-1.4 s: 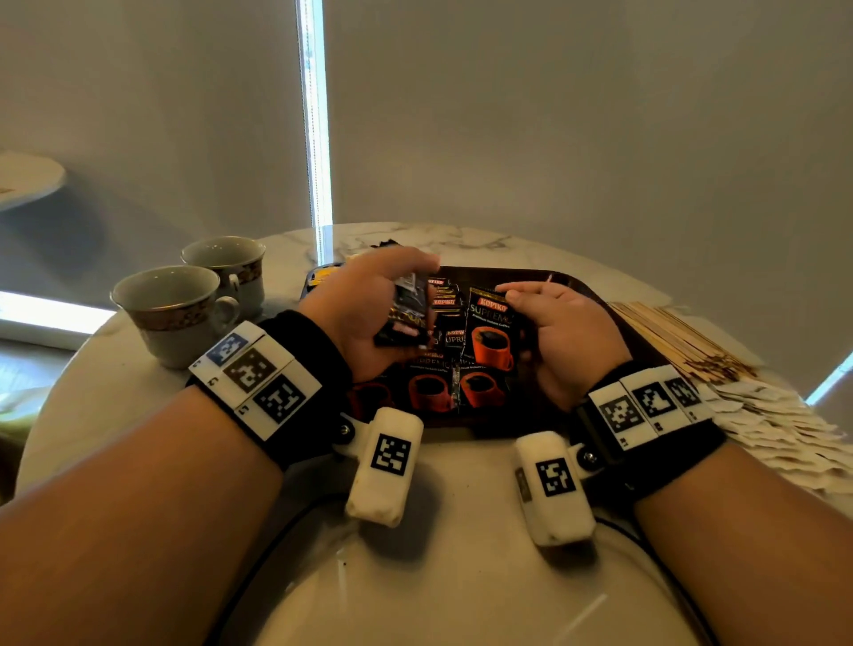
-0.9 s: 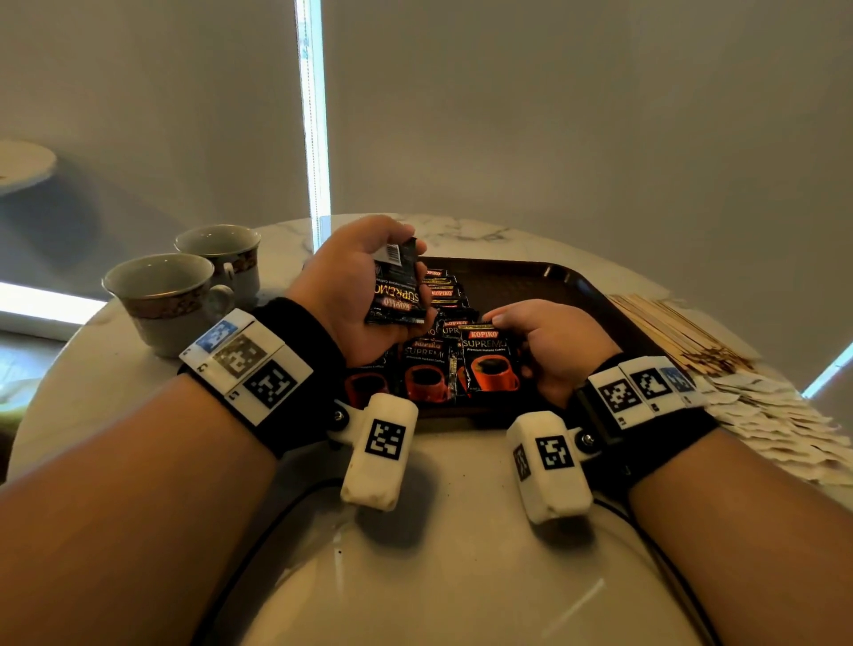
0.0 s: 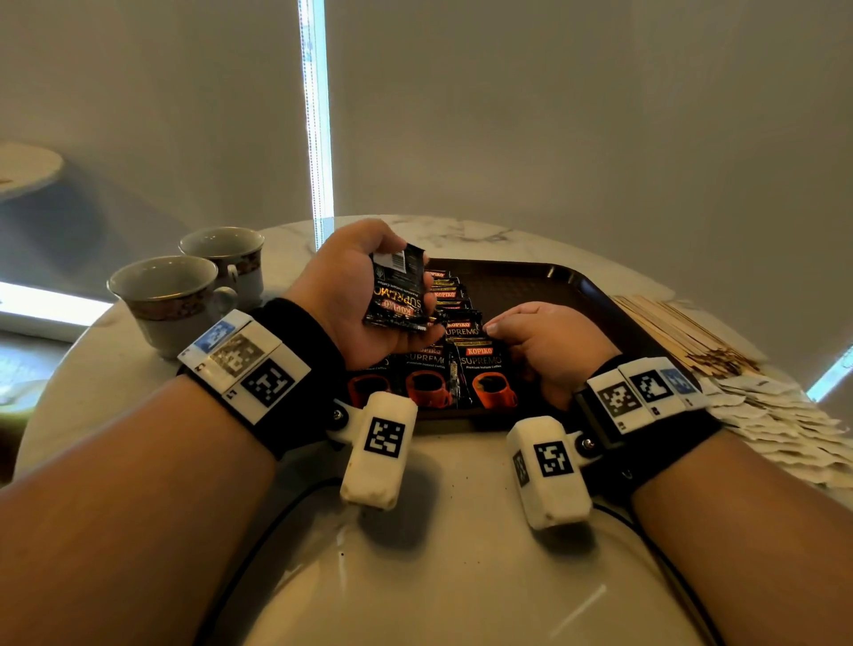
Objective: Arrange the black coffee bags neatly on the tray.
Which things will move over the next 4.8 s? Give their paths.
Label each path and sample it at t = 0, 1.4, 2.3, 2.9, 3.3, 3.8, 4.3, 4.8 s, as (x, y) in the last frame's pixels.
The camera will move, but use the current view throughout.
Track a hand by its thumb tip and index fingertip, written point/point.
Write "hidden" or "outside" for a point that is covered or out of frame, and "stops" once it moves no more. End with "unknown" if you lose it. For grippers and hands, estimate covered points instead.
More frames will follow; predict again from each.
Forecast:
black coffee bag: hidden (450, 269) (446, 341) (425, 373) stops
black coffee bag stack: (397, 288) (401, 305) (380, 285) (362, 251) (362, 252) (389, 304) (383, 290) (380, 289)
left hand: (408, 247)/(437, 261) (430, 264)/(433, 278) (407, 238)/(406, 249) (353, 210)/(397, 212) (354, 211)/(398, 215) (396, 262)/(429, 281) (403, 260)/(420, 261) (406, 261)/(417, 262)
right hand: (487, 328)/(484, 331) (476, 277)/(469, 271) (475, 302)/(467, 298) (446, 328)/(445, 321) (449, 322)/(449, 316) (506, 260)/(487, 300) (475, 310)/(470, 265) (490, 300)/(474, 282)

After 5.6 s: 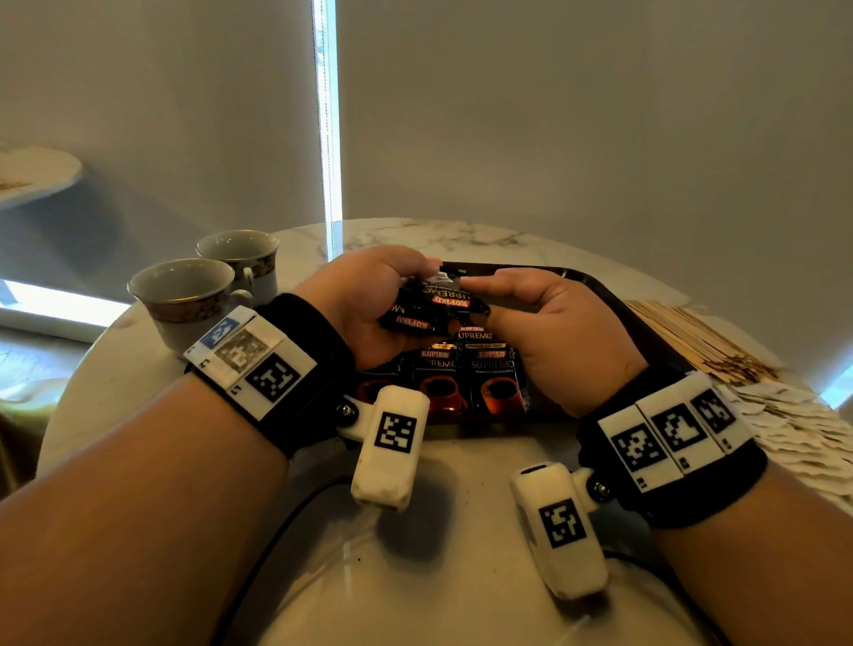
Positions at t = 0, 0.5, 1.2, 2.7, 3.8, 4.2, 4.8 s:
black coffee bag: (449, 294) (422, 319) (387, 368) (382, 381) stops
black coffee bag: hidden hidden hidden (444, 282) (444, 348) (441, 365) (431, 370)
black coffee bag stack: (411, 310) (316, 225) (327, 256) (377, 293) (362, 276) (370, 281) (375, 283)
left hand: (442, 271)/(456, 276) (319, 175)/(372, 190) (315, 216)/(373, 219) (395, 245)/(405, 249) (362, 237)/(390, 239) (365, 249)/(394, 250) (371, 256)/(398, 256)
right hand: (471, 305)/(454, 277) (450, 313)/(446, 291) (403, 344)/(397, 319) (466, 292)/(455, 281) (466, 317)/(460, 300) (455, 332)/(451, 316) (453, 331)/(446, 314)

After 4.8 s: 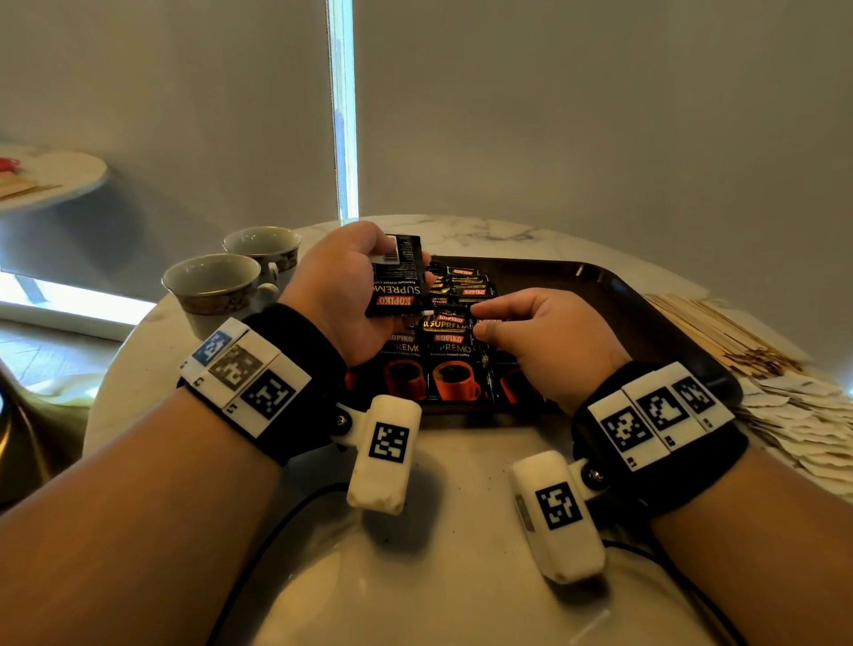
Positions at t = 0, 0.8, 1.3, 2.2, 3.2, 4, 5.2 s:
black coffee bag: hidden (441, 281) (488, 276) (514, 322) (495, 361) (487, 365) (487, 365)
left hand: (392, 249)/(418, 249) (434, 262)/(435, 271) (466, 268)/(458, 258) (426, 242)/(430, 244) (420, 242)/(429, 246) (421, 241)/(429, 244) (424, 246)/(434, 249)
right hand: (473, 322)/(466, 305) (467, 309)/(452, 274) (519, 254)/(512, 252) (532, 283)/(529, 284) (501, 310)/(501, 313) (530, 276)/(522, 294) (496, 310)/(495, 317)

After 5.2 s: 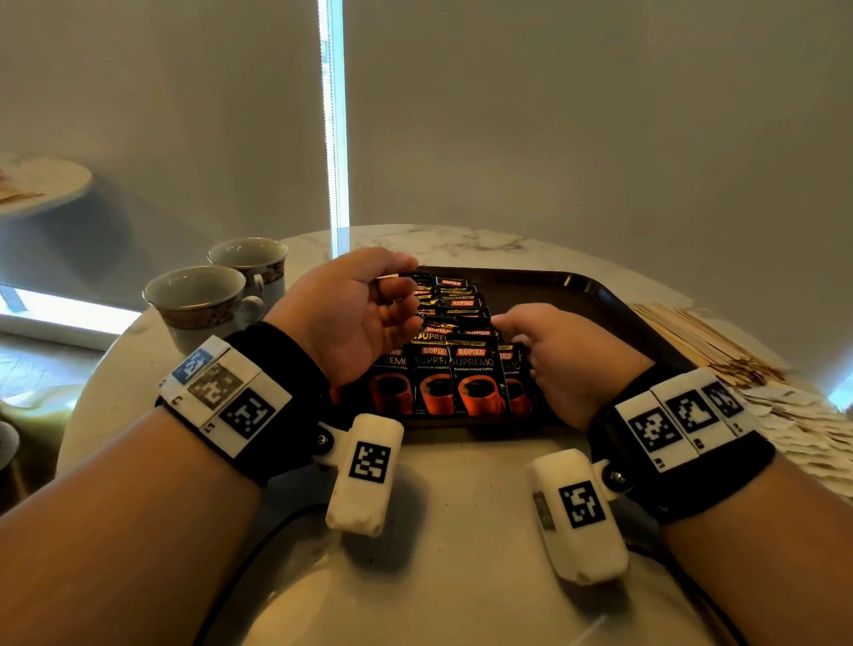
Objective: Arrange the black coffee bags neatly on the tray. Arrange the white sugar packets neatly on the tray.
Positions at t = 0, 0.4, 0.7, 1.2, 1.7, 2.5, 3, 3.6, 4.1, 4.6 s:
bunch of white sugar packets: hidden hidden hidden hidden hidden (798, 453) (798, 453) (774, 455) (783, 469) (757, 462)
left hand: (410, 259)/(421, 262) (408, 256)/(419, 260) (408, 257)/(417, 258) (422, 181)/(445, 197) (490, 77)/(507, 81) (551, 192)/(570, 205) (556, 219)/(575, 234) (563, 230)/(588, 249) (561, 237)/(588, 256) (562, 241)/(588, 259)
right hand: (483, 322)/(483, 328) (497, 315)/(495, 337) (510, 309)/(494, 319) (527, 298)/(522, 305) (533, 283)/(515, 309) (733, 380)/(692, 367) outside/(765, 427) (791, 492)/(743, 428) (814, 513)/(734, 425) (756, 531)/(719, 426)

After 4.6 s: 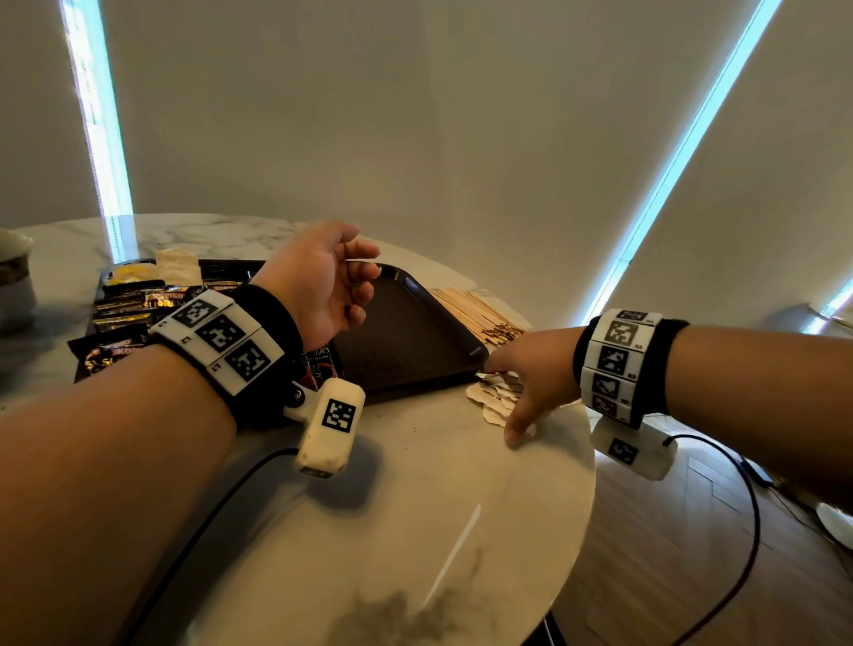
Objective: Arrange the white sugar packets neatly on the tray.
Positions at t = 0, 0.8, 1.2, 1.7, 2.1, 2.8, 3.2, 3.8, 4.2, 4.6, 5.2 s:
bunch of white sugar packets: (498, 393) (447, 308) (322, 167) (317, 215) (326, 240) (313, 258) (316, 254) (336, 243) (326, 254) (322, 261) (322, 262)
left hand: (354, 236)/(376, 252) (388, 257)/(394, 296) (313, 119)/(386, 188) (320, 179)/(365, 219) (331, 225)/(356, 247) (327, 232)/(348, 250) (329, 230)/(361, 252) (319, 255)/(373, 250) (302, 182)/(378, 253) (288, 175)/(373, 266) (336, 258)/(367, 251)
right hand: (501, 440)/(484, 374) (456, 336)/(452, 321) (319, 213)/(325, 189) (321, 247)/(306, 210) (311, 265)/(327, 234) (323, 280)/(340, 249) (300, 296)/(330, 233) (328, 276)/(338, 217) (304, 282)/(315, 216) (315, 304)/(293, 219) (320, 298)/(329, 203)

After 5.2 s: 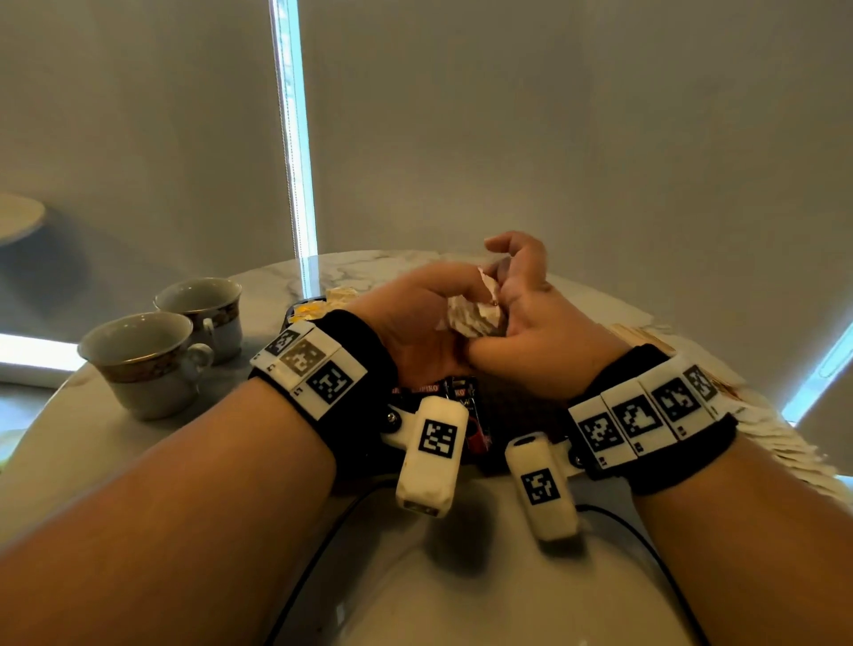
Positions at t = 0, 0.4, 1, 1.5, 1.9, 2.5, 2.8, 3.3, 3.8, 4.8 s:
bunch of white sugar packets: (475, 310) (437, 262) (415, 244) (417, 249) (413, 265) (421, 283) (402, 265) (400, 258) (397, 258) (407, 260)
white sugar packet: hidden (447, 248) (423, 230) (427, 231) (464, 239) (444, 247) (488, 265) (468, 325) (461, 323) (456, 322)
left hand: (489, 302)/(526, 295) (435, 254)/(461, 227) (406, 229)/(429, 213) (414, 235)/(426, 215) (423, 248)/(422, 231) (430, 257)/(430, 253) (403, 252)/(400, 236) (400, 244)/(397, 227) (399, 241)/(396, 228) (405, 253)/(416, 229)
right hand: (470, 346)/(484, 242) (555, 274)/(512, 309) (511, 351)/(490, 337) (514, 189)/(466, 250) (460, 251)/(452, 247) (449, 264)/(449, 258) (492, 273)/(489, 269) (486, 324)/(480, 327) (481, 314)/(479, 315) (491, 260)/(476, 274)

